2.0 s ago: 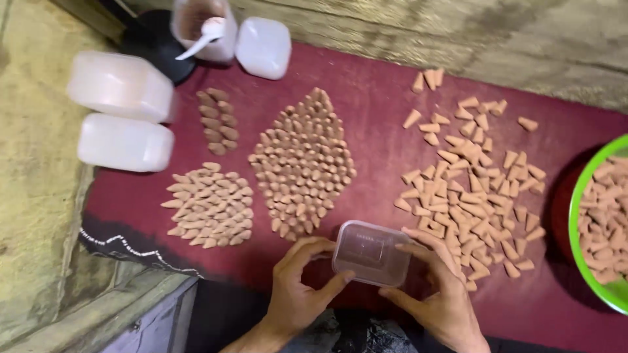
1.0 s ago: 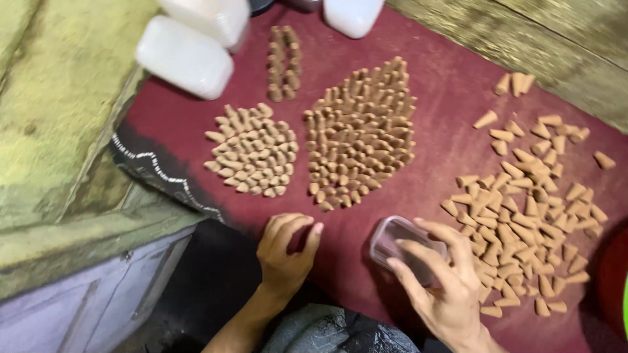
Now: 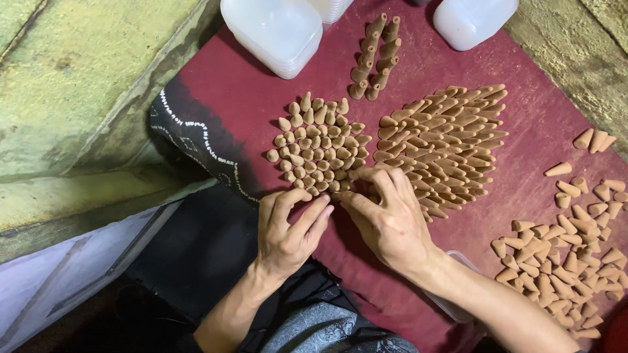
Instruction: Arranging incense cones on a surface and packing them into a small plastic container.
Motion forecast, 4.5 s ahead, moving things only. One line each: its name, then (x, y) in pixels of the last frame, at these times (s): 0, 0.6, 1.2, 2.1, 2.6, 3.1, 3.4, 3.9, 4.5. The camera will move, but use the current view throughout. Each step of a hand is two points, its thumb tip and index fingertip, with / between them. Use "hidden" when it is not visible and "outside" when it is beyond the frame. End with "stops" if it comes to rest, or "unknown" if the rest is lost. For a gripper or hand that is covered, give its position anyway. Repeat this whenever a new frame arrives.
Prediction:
light tan incense cone: (324, 197) (327, 196) (383, 257) hidden hidden (436, 253) stops
light tan incense cone: (336, 197) (338, 197) (456, 286) (459, 282) (451, 276) (438, 268) (442, 267) (436, 265) (437, 264)
left hand: (329, 206)/(326, 199) (331, 203)/(329, 199) (395, 265)/(395, 268) (471, 264)/(470, 259) (476, 265)/(471, 257) (469, 267)/(469, 260) (463, 267)/(464, 261) (457, 268)/(455, 260) (442, 263)/(445, 260)
right hand: (348, 199)/(349, 197) (351, 200)/(349, 201) (481, 313)/(480, 300) (476, 298)/(473, 290) (468, 289)/(467, 285) (452, 288)/(456, 282) (460, 284)/(453, 275) (451, 281)/(453, 271) (454, 285)/(454, 268)

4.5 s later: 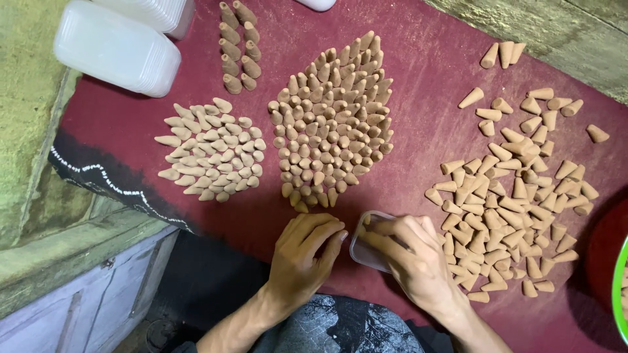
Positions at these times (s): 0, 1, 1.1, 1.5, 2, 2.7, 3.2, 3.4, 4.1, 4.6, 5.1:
light tan incense cone: hidden (184, 200) (178, 200) (184, 197) (191, 198) (365, 249) (372, 243) (373, 242) (369, 241) (361, 244) hidden
light tan incense cone: hidden (223, 197) (224, 196) (230, 195) (251, 215) (400, 237) (388, 232) (385, 227) stops
left hand: (343, 230)/(344, 226) (192, 206)/(181, 201) (188, 203)/(176, 199) (191, 202)/(182, 198) (194, 203)/(190, 198) (369, 258)/(367, 259) (372, 251)/(374, 244) (371, 250)/(370, 242) (370, 250)/(366, 239) (334, 244)/(329, 237) (192, 211)/(179, 207)
right hand: (371, 247)/(366, 231) (212, 204)/(221, 201) (210, 202)/(215, 198) (220, 199)/(227, 196) (241, 230)/(237, 215) (414, 254)/(424, 242) (406, 239)/(412, 234) (401, 233)/(408, 228) (395, 231)/(401, 224) (379, 235)/(390, 228) (271, 233)/(276, 216)

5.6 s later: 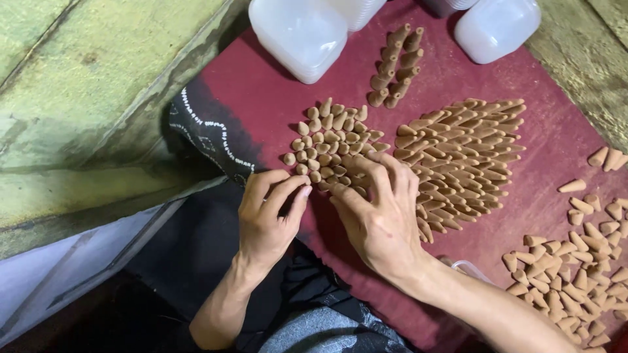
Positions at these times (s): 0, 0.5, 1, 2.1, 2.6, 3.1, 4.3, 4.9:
light tan incense cone: (305, 183) (310, 187) (425, 275) (469, 292) (473, 294) (471, 293) hidden hidden
light tan incense cone: (325, 186) (323, 191) (484, 289) (484, 285) (484, 285) (480, 285) hidden hidden
left hand: (306, 184)/(304, 177) (312, 190)/(309, 183) (427, 283)/(426, 283) (467, 304)/(471, 294) (473, 305)/(469, 291) (469, 304)/(468, 290) (343, 205)/(339, 199) (343, 200)/(346, 196)
right hand: (330, 198)/(333, 183) (327, 199)/(328, 188) (503, 307)/(512, 303) (484, 295)/(488, 290) (485, 298)/(489, 292) (481, 300)/(487, 292) (376, 234)/(384, 219) (353, 209)/(356, 195)

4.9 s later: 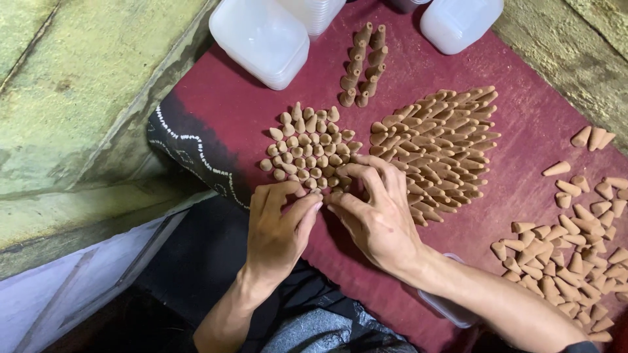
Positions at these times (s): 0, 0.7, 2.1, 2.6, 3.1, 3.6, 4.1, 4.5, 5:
light tan incense cone: (316, 194) (465, 295) (468, 285) (470, 283) hidden hidden hidden hidden hidden
light tan incense cone: (328, 198) (502, 291) (485, 282) (485, 281) hidden hidden hidden hidden hidden
light tan incense cone: hidden hidden hidden hidden hidden (315, 185) (312, 181) (320, 197) (440, 283)
light tan incense cone: hidden (340, 192) (340, 192) (340, 192) (340, 192) (340, 192) (339, 192) (349, 210) (474, 286)
left hand: (317, 199)/(318, 194) (468, 309)/(469, 302) (471, 295)/(474, 286) (470, 299)/(469, 283) (416, 255)/(412, 249) (313, 192)/(305, 185) (313, 185)/(310, 179) (325, 203)/(321, 199) (444, 291)/(444, 286)
right hand: (327, 207)/(329, 193) (511, 305)/(521, 299) (483, 283)/(486, 279) (483, 290)/(496, 284) (438, 283)/(449, 270) (356, 221)/(361, 205) (342, 202)/(341, 185) (353, 227)/(357, 210) (505, 309)/(512, 303)

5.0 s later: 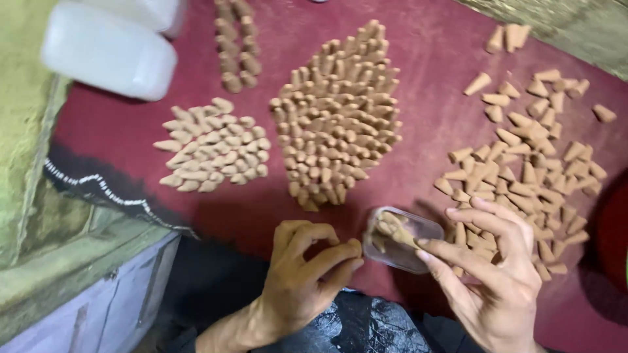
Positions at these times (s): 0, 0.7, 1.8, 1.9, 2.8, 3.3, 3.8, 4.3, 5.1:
light tan incense cone: (354, 247) (406, 247) (405, 248) (405, 247) (404, 246) (406, 248) (412, 246) stops
light tan incense cone: (402, 236) (422, 232) (416, 226) (416, 225) (416, 225) (414, 224) (414, 224) (414, 224) hidden
left hand: (361, 254)/(357, 250) (412, 257)/(410, 251) (411, 258)/(414, 249) (412, 257)/(412, 248) (417, 259)/(407, 244) (418, 265)/(405, 245) (405, 261)/(396, 240) (400, 249)/(394, 232) (396, 266)/(407, 217)
right hand: (425, 253)/(428, 245) (438, 241)/(441, 231) (431, 234)/(431, 227) (431, 234)/(432, 226) (428, 235)/(433, 226) (425, 240)/(432, 234) (423, 246)/(423, 237) (406, 242)/(410, 233) (412, 242)/(416, 233)

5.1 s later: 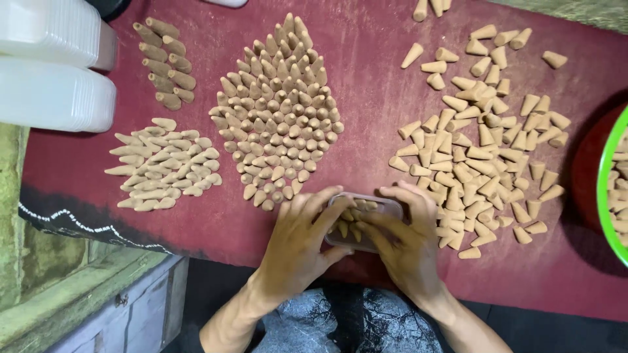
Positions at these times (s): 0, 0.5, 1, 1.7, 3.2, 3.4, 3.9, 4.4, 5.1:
left hand: (353, 249)/(350, 199) (373, 242)/(357, 208) (372, 224)/(362, 219) (363, 214)/(361, 211) (367, 217)/(364, 201) (369, 206)/(367, 197) (368, 199)/(364, 197) (366, 199)/(363, 196) (363, 197)/(359, 195)
right hand: (362, 223)/(363, 213) (369, 221)/(375, 207) (376, 219)/(378, 209) (373, 212)/(375, 206) (391, 200)/(396, 194) (385, 197)/(394, 192) (377, 195)/(379, 194) (374, 194)/(376, 193) (373, 198)/(377, 196)

